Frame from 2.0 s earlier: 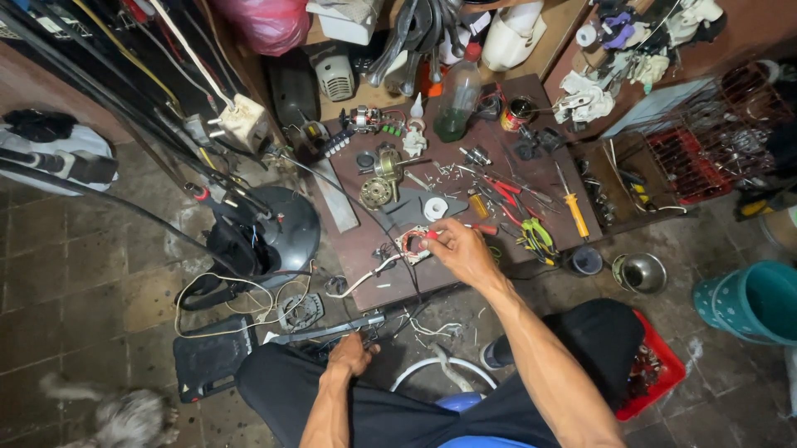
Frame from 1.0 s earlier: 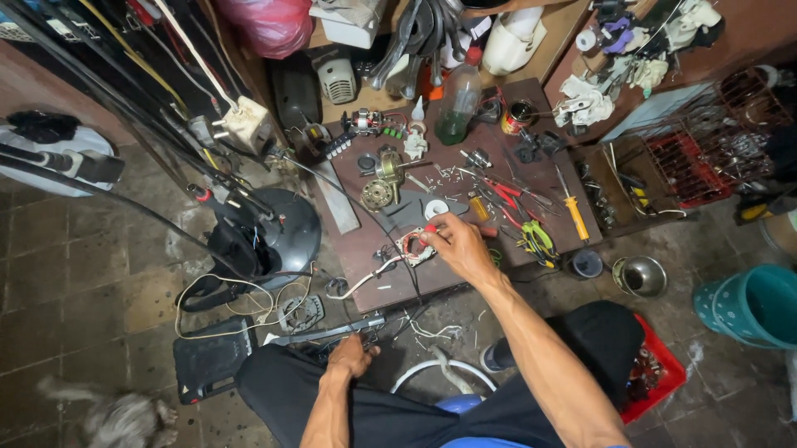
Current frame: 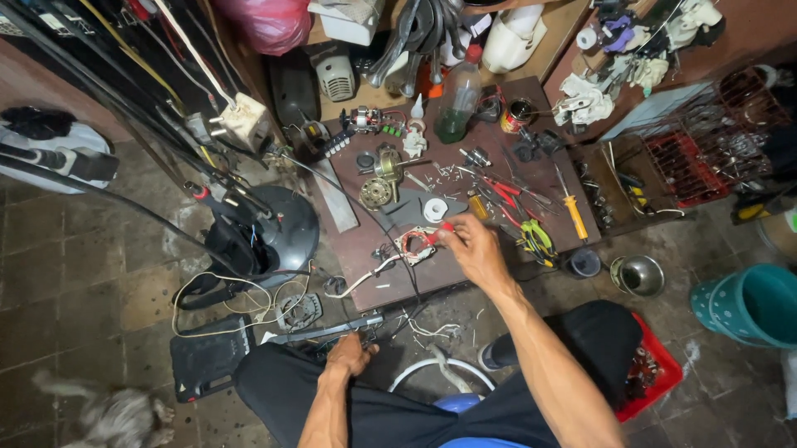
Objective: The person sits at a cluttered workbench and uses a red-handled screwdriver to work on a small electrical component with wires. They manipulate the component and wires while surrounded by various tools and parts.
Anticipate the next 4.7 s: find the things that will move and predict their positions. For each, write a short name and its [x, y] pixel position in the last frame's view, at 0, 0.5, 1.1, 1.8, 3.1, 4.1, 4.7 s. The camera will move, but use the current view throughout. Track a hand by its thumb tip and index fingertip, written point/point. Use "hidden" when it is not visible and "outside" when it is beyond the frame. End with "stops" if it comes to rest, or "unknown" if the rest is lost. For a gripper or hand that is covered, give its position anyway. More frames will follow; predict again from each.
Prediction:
red-handled screwdriver: [437, 234] [445, 244] [439, 245] [437, 250] stops
right hand: [441, 236]/[444, 224] [450, 247]/[454, 235] [441, 248]/[444, 238] [437, 257]/[441, 246] [435, 262]/[443, 253] stops

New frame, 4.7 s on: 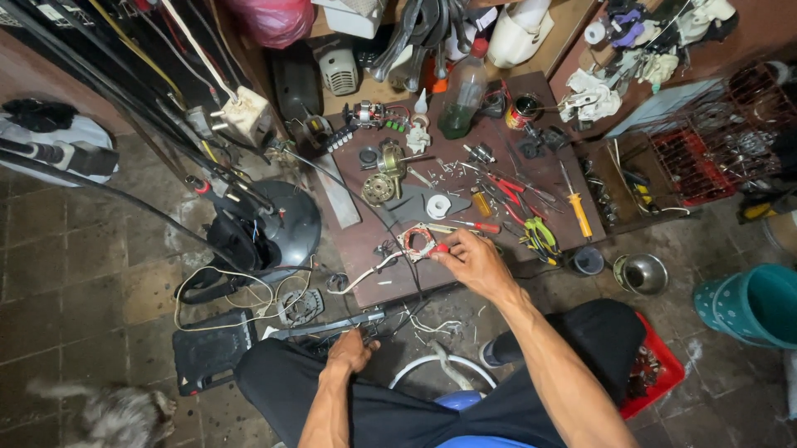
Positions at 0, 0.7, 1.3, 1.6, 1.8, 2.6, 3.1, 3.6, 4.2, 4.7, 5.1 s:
red-handled screwdriver: [438, 250] [453, 240] [451, 231] [451, 230] [452, 226] [419, 207] [421, 204] [427, 219] [428, 222] stops
right hand: [433, 257]/[443, 249] [449, 245]/[457, 238] [448, 236]/[456, 226] [449, 236]/[455, 225] [454, 233]/[455, 220] [416, 208]/[416, 193] [420, 207]/[421, 187] [426, 221]/[428, 199] [423, 230]/[426, 205] stops

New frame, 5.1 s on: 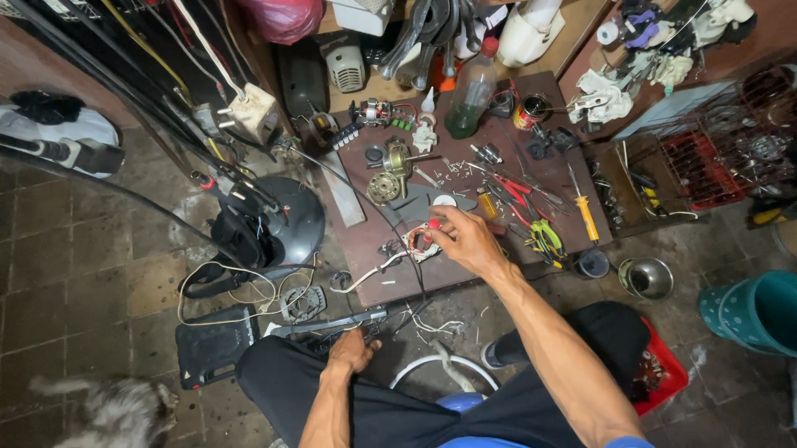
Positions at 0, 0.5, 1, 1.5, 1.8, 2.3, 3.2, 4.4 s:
left hand: [380, 344]/[366, 336] [380, 343]/[365, 334] [380, 343]/[366, 335] [379, 343]/[366, 333] [379, 343]/[365, 342] [379, 343]/[365, 342] [385, 367]/[369, 368] [379, 357]/[371, 352]

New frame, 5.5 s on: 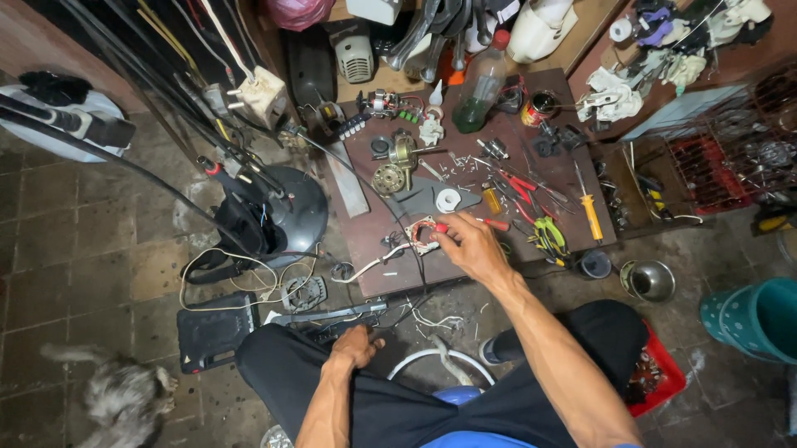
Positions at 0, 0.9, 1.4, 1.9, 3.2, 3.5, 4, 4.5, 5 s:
red-handled screwdriver: [440, 228] [442, 230] [445, 225] [441, 221] [438, 212] [438, 210] [438, 211] [442, 216] [435, 212]
left hand: [382, 345]/[372, 338] [377, 305]/[373, 304] [391, 285]/[360, 292] [414, 283]/[378, 299] [412, 277]/[379, 295] [411, 280]/[371, 297] [408, 281]/[371, 299] [407, 281]/[384, 295] [407, 281]/[382, 295]
right hand: [437, 236]/[434, 222] [438, 240]/[440, 222] [441, 233]/[445, 216] [438, 230]/[441, 215] [437, 219]/[442, 201] [439, 215]/[444, 199] [435, 220]/[438, 201] [441, 223]/[442, 205] [432, 219]/[434, 201]

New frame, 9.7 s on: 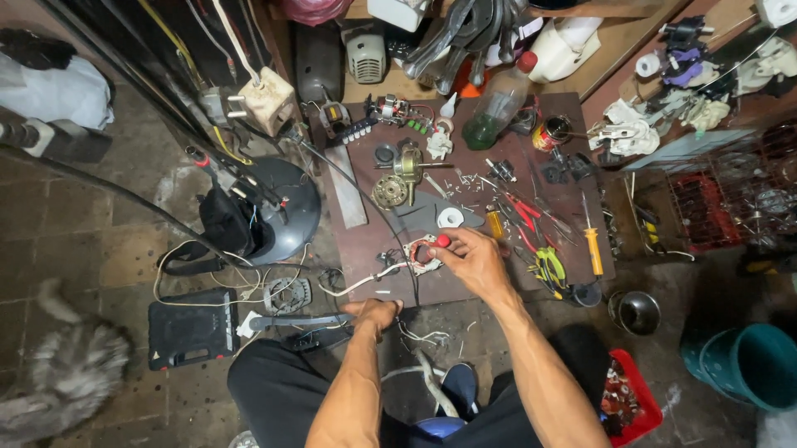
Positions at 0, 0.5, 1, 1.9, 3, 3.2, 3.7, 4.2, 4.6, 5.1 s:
red-handled screwdriver: [440, 243] [439, 243] [439, 240] [439, 243] [456, 253] [454, 249] [453, 252] [451, 267] [454, 274] [454, 275]
right hand: [435, 252]/[439, 233] [435, 252]/[438, 236] [433, 249]/[435, 231] [431, 253]/[436, 236] [453, 255]/[462, 240] [450, 256]/[458, 244] [448, 260]/[456, 245] [449, 277]/[454, 260] [453, 283]/[460, 268] [453, 283]/[461, 270]

